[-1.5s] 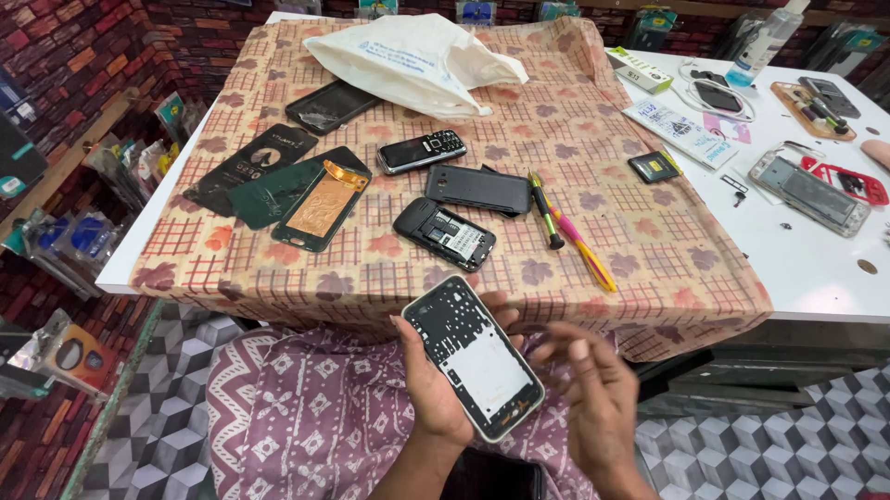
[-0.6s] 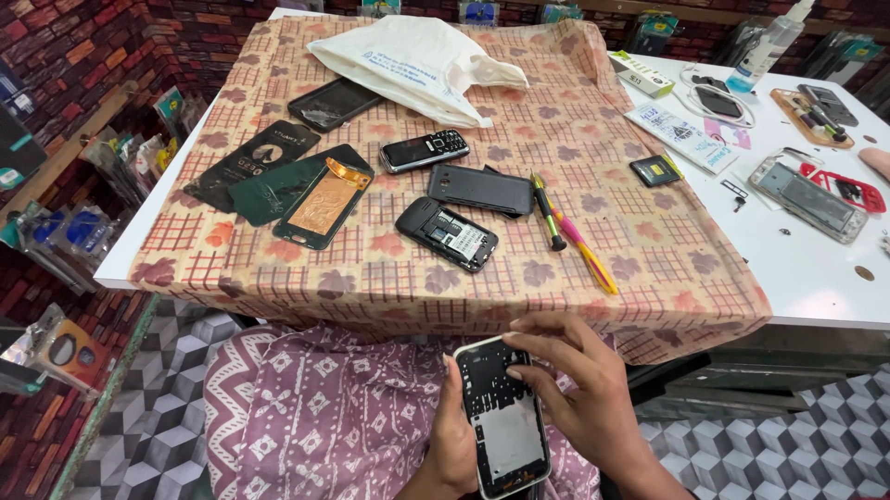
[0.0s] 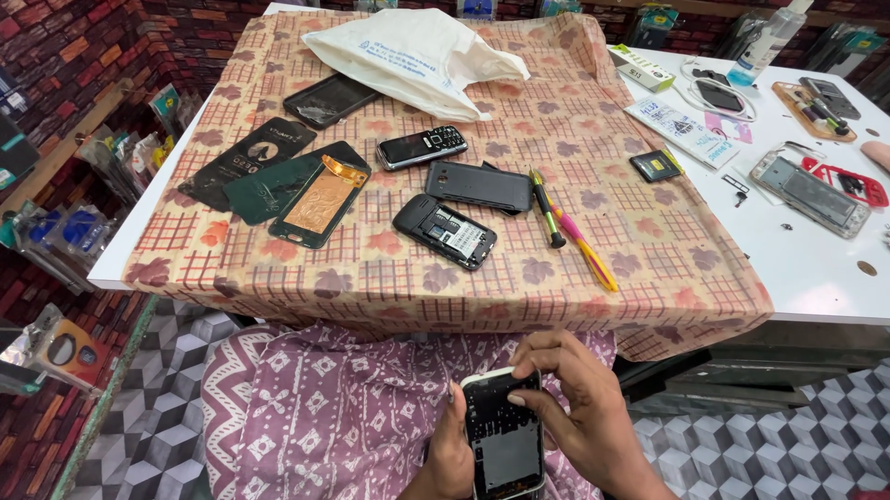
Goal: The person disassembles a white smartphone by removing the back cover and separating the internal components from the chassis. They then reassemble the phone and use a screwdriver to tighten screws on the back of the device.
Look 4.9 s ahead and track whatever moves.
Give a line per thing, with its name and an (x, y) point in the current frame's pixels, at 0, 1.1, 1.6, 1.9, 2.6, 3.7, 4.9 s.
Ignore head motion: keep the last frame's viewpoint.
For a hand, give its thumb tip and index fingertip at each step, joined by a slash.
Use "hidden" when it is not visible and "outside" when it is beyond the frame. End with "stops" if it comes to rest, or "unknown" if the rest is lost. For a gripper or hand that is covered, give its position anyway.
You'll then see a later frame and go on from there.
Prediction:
white smartphone with exposed black and silver chassis: (503, 433) (500, 463) (512, 271) (516, 233) (515, 234) (508, 221) (501, 220)
left hand: (448, 385)/(510, 392) (484, 485)/(485, 452) (491, 263)/(495, 250) (494, 222)/(488, 204) (499, 231)/(492, 214) (491, 194)/(489, 183) (483, 195)/(480, 195)
right hand: (512, 401)/(522, 373) (518, 450)/(507, 430) (533, 256)/(532, 236) (530, 223)/(527, 198) (533, 229)/(530, 205) (532, 186)/(529, 170) (525, 191)/(519, 172)

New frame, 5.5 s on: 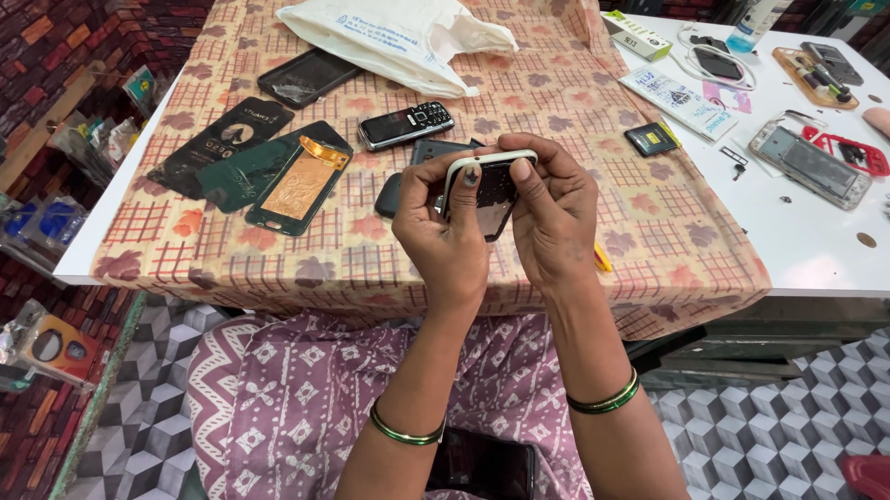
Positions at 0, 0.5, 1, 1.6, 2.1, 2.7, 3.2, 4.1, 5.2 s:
white smartphone with exposed black and silver chassis: (489, 196) (483, 192) (479, 188) (478, 186) (469, 183) (466, 183) (482, 203) (476, 172) (448, 194)
left hand: (476, 170)/(468, 169) (466, 162)/(460, 155) (461, 152)/(455, 153) (459, 156)/(456, 154) (439, 168)/(462, 162) (431, 184)/(447, 187) (459, 212)/(470, 205) (457, 200)/(461, 190) (395, 181)/(471, 170)
right hand: (517, 165)/(509, 138) (514, 154)/(499, 125) (501, 153)/(502, 116) (500, 151)/(504, 114) (480, 152)/(501, 106) (505, 186)/(507, 170) (511, 156)/(512, 118) (482, 239)/(477, 223) (491, 263)/(483, 241)

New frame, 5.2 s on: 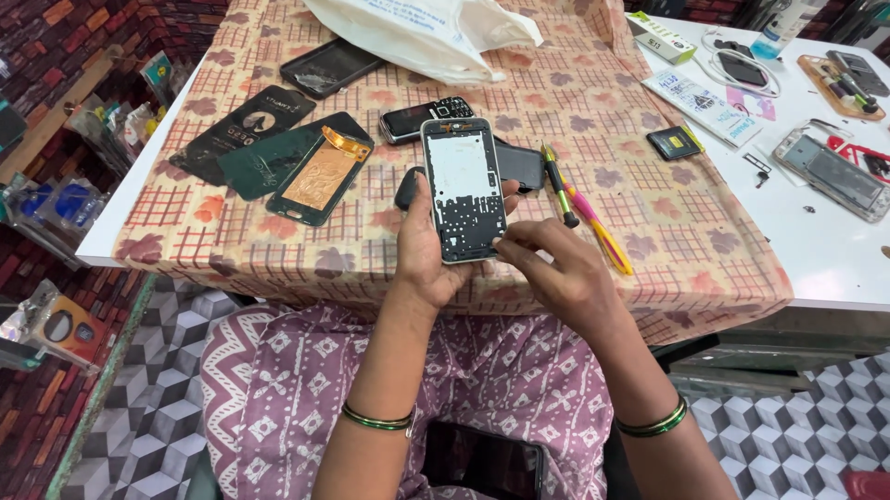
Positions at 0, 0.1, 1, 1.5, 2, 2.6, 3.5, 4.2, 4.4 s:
white smartphone with exposed black and silver chassis: (464, 190) (465, 190) (465, 194) (464, 193) (470, 197) (485, 202) (478, 195) stops
left hand: (412, 175)/(488, 167) (416, 175)/(487, 166) (420, 178)/(488, 176) (417, 177)/(489, 173) (423, 178)/(493, 173) (440, 183)/(511, 187) (479, 207)/(502, 182) (472, 218)/(504, 182) (480, 213)/(506, 183)
right hand: (506, 262)/(500, 239) (500, 273)/(500, 241) (488, 271)/(494, 249) (488, 268)/(493, 244) (515, 242)/(517, 224) (528, 146)/(520, 153) (540, 213)/(546, 202) (501, 251)/(494, 257) (508, 250)/(502, 252)

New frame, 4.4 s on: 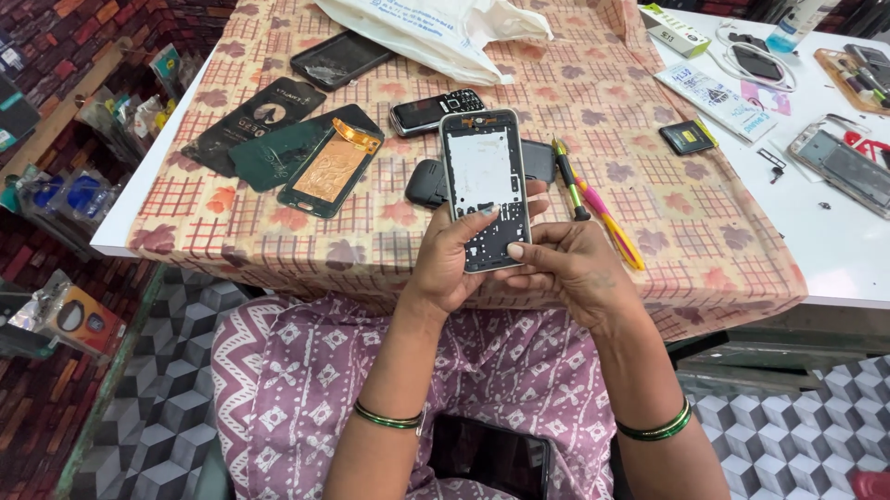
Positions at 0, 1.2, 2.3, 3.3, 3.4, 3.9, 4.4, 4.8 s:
white smartphone with exposed black and silver chassis: (485, 190) (511, 171) (516, 167) (484, 195) stops
left hand: (489, 207)/(515, 177) (510, 210)/(517, 185) (512, 205)/(518, 189) (429, 171)/(507, 170) (430, 173)/(506, 171) (441, 175)/(509, 178) (436, 172)/(504, 172) (447, 173)/(510, 179)
right hand: (516, 245)/(510, 247) (529, 234)/(528, 228) (528, 233)/(528, 222) (525, 248)/(506, 236) (519, 254)/(502, 239) (496, 269)/(486, 250) (495, 272)/(491, 248) (506, 266)/(490, 247)

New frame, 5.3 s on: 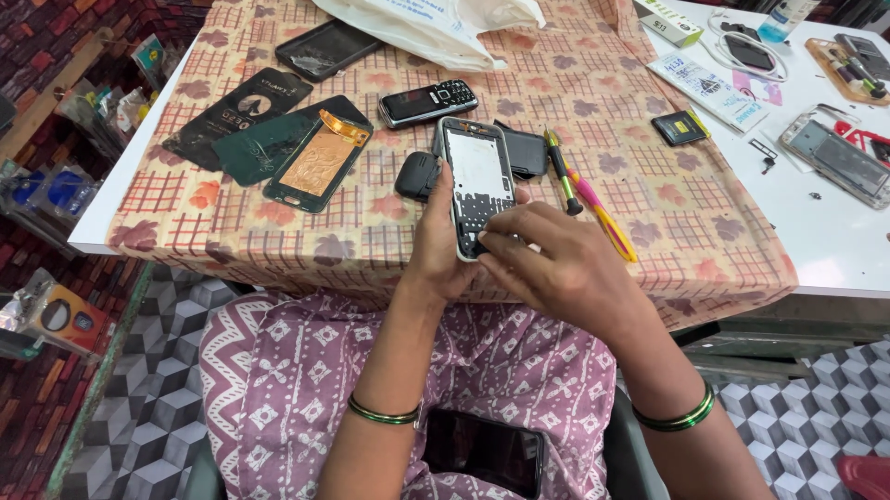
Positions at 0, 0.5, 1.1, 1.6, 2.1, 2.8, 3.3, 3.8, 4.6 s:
white smartphone with exposed black and silver chassis: (477, 187) (478, 189) (475, 202) (478, 207) (478, 204) (477, 205) (481, 205) (484, 206) (476, 198)
left hand: (439, 166)/(502, 168) (449, 166)/(497, 171) (434, 189)/(496, 183) (436, 200)/(499, 191) (431, 195)/(503, 190) (433, 193)/(505, 189) (428, 201)/(491, 187) (424, 199)/(490, 180) (432, 178)/(500, 176)
right hand: (487, 260)/(491, 243) (495, 241)/(500, 226) (516, 276)/(513, 263) (515, 287)/(511, 274) (514, 284)/(507, 274) (502, 294)/(503, 269) (474, 291)/(468, 245) (476, 290)/(469, 250) (491, 259)/(472, 226)

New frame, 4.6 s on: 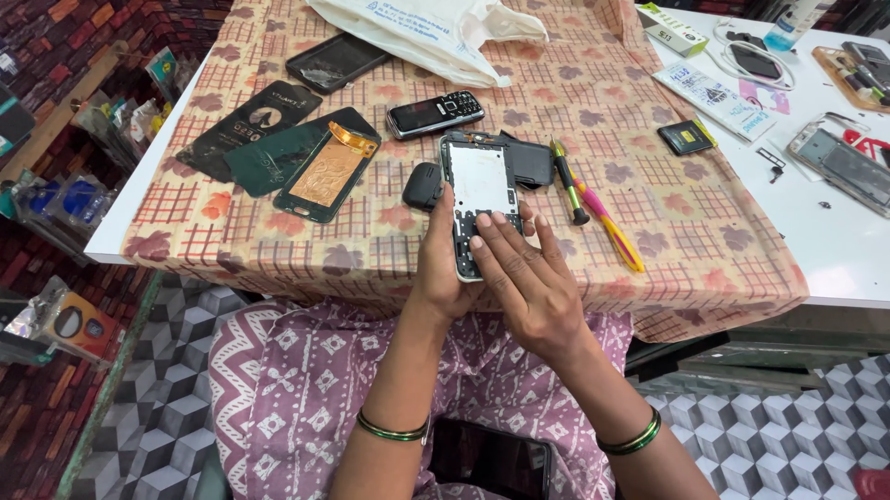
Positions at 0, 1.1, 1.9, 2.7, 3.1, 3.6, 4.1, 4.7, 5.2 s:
white smartphone with exposed black and silver chassis: (483, 207) (490, 218) (487, 231) (499, 218) (503, 161) (497, 170) stops
left hand: (439, 187)/(506, 186) (479, 206)/(520, 198) (461, 203)/(508, 190) (498, 208)/(520, 158) (481, 120)/(493, 121) (467, 130)/(474, 134) (506, 126)/(502, 99) (499, 125)/(494, 102) (498, 124)/(493, 103)
right hand: (497, 268)/(479, 235) (505, 283)/(486, 262) (476, 294)/(480, 179) (530, 250)/(534, 216) (531, 199)/(542, 177) (527, 208)/(536, 185) (523, 207)/(532, 183) (510, 212)/(516, 200) (512, 210)/(516, 199)

